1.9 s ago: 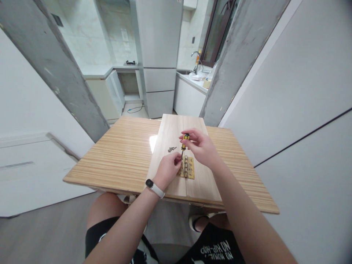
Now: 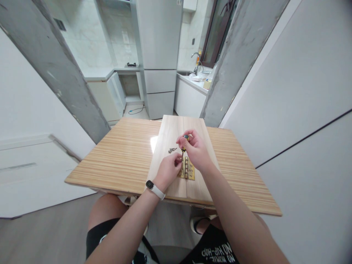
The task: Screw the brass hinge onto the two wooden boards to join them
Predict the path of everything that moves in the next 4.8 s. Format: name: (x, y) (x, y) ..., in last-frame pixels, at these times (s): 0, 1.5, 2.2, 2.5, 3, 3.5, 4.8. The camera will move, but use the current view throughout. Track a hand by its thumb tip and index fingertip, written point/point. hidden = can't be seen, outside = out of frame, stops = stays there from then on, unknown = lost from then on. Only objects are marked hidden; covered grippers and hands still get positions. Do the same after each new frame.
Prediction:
left hand: (181, 163)/(185, 160) (181, 163)/(184, 161) (181, 163)/(185, 161) (181, 163)/(184, 161) (181, 163)/(184, 161) (181, 163)/(184, 161) (185, 153)/(184, 146)
right hand: (182, 137)/(184, 138) (187, 135)/(184, 138) (187, 135)/(187, 138) (191, 133)/(185, 136) (184, 135)/(188, 137) (184, 136)/(181, 137) (182, 140)/(189, 144)

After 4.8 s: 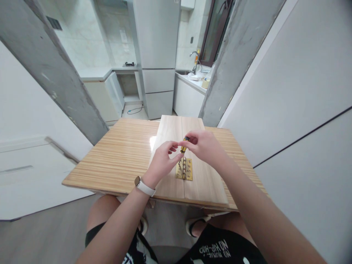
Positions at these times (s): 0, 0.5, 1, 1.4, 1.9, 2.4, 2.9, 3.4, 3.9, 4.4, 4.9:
right hand: (178, 141)/(185, 145) (182, 136)/(189, 145) (187, 140)/(181, 145) (185, 140)/(189, 146) (183, 138)/(191, 142) (177, 134)/(189, 139) (184, 141)/(181, 146) (183, 139)/(187, 144) (179, 136)/(189, 142) (174, 136)/(186, 141) (185, 142)/(186, 149)

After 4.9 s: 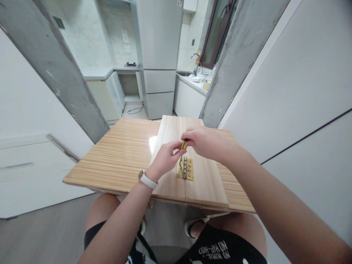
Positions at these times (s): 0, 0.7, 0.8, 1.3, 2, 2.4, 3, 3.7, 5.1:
right hand: (188, 142)/(188, 148) (182, 140)/(189, 144) (182, 139)/(189, 144) (182, 134)/(190, 139) (189, 141)/(187, 148) (190, 139)/(190, 144) (185, 139)/(191, 144) (182, 143)/(186, 143) (182, 142)/(190, 146)

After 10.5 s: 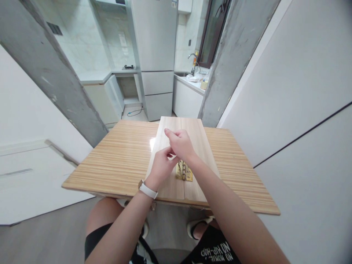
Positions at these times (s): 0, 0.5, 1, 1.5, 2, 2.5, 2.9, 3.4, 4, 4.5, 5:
yellow and black screwdriver: (179, 161) (179, 154) (179, 148) (178, 158) (178, 157) (180, 152) (181, 148) (178, 161) (178, 160) (179, 155) (179, 151)
right hand: (165, 130)/(176, 143) (178, 126)/(182, 140) (169, 129)/(175, 146) (172, 135)/(183, 147) (163, 131)/(179, 142) (179, 126)/(181, 142) (172, 132)/(177, 145) (170, 135)/(184, 146) (174, 128)/(182, 146) (179, 128)/(178, 147) (169, 138)/(176, 152)

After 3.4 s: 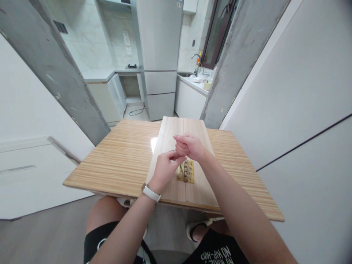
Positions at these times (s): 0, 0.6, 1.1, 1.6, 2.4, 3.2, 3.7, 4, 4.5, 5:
yellow and black screwdriver: (181, 163) (182, 162) (182, 157) (183, 152) (181, 161) (182, 156) (183, 152) (182, 161) (181, 161) hidden
right hand: (173, 136)/(188, 148) (178, 129)/(185, 147) (183, 129)/(182, 148) (173, 139)/(179, 154) (175, 131)/(186, 149) (181, 129)/(182, 148) (174, 140)/(180, 154) (172, 138)/(187, 148) (175, 130)/(184, 146) (181, 130)/(183, 149)

